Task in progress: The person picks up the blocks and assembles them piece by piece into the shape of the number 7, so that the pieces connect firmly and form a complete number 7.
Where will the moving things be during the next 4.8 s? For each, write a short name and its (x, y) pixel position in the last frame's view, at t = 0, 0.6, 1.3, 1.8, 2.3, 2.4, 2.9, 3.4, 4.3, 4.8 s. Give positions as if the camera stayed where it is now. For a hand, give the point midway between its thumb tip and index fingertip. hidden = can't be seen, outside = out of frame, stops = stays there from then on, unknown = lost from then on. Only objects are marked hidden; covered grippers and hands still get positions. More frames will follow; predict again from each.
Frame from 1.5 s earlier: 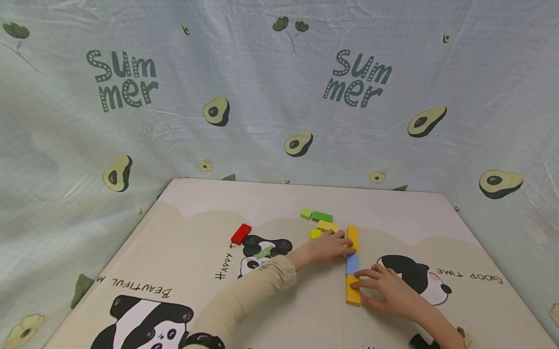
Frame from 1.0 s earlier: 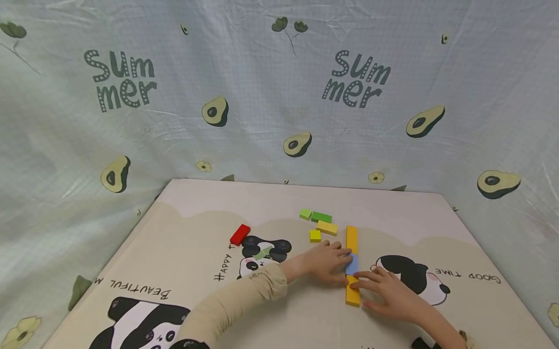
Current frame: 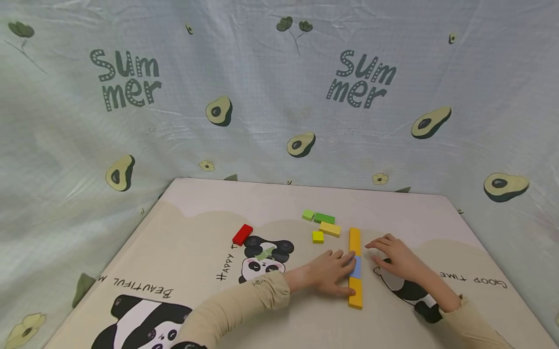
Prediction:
pale yellow rectangular block: (330, 229) (330, 229) (328, 228) (329, 228) (333, 227) (337, 224) (356, 218) stops
right hand: (365, 253) (343, 234) (328, 232) (327, 231) (334, 228) (338, 224) (357, 214) (359, 215) (350, 217) (349, 216)

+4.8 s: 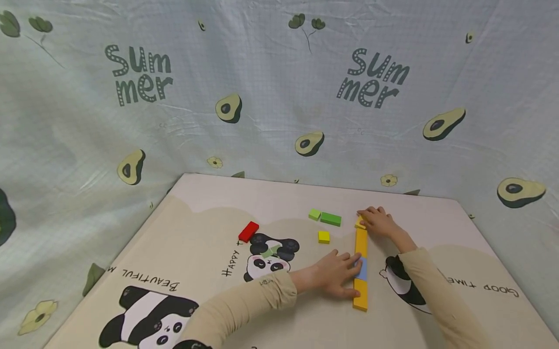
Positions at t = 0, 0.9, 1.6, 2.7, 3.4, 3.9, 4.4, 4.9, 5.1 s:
right hand: (356, 217) (354, 218) (354, 218) (352, 218) (336, 230) (330, 236) (322, 239) stops

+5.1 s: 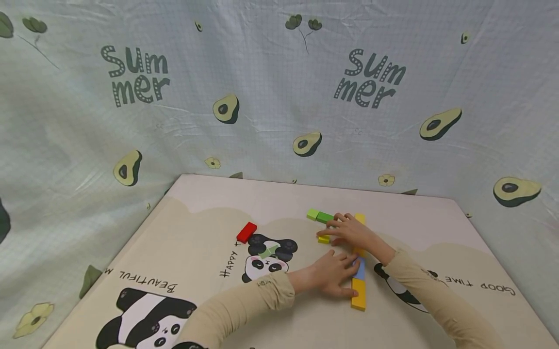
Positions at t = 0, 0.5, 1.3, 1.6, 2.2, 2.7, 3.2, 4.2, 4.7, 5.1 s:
small bright yellow square block: (323, 238) (326, 237) (335, 230) (341, 223) (356, 210) stops
right hand: (320, 240) (322, 239) (331, 231) (337, 225) (351, 212) (356, 207) (356, 208) (362, 212) stops

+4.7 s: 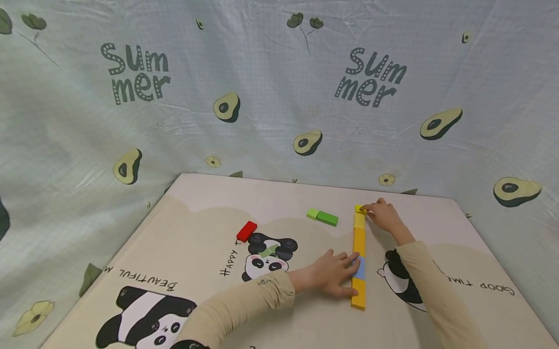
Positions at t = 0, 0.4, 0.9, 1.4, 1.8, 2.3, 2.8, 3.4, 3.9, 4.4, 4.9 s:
left hand: (356, 278) (356, 278) (356, 278) (356, 278) (356, 278) (356, 278) (356, 278) (359, 266) (342, 254) (306, 241) (268, 231)
right hand: (360, 212) (359, 212) (359, 212) (359, 213) (355, 217) (352, 222) stops

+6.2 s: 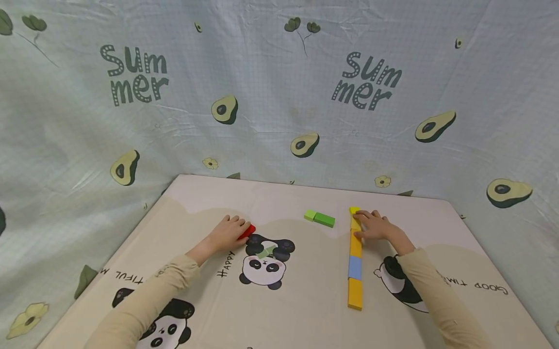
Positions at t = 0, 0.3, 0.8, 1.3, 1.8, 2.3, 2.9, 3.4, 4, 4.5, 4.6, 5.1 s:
red rectangular block: (247, 232) (248, 232) (252, 232) (261, 230) (271, 227) (284, 220) (302, 213) (320, 205) (334, 206) (340, 210) (341, 212) (341, 216)
left hand: (245, 231) (246, 232) (251, 232) (260, 230) (270, 226) (282, 220) (300, 210) (314, 204) (326, 205) (333, 209) (333, 211) (333, 214)

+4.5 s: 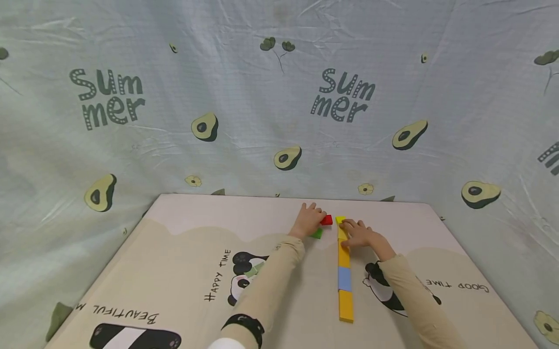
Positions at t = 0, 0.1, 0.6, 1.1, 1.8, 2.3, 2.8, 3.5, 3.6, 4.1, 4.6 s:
left hand: (319, 219) (319, 221) (319, 224) (316, 229) (316, 229) (320, 229) (322, 228) (319, 227) (318, 227) (307, 226) (294, 227)

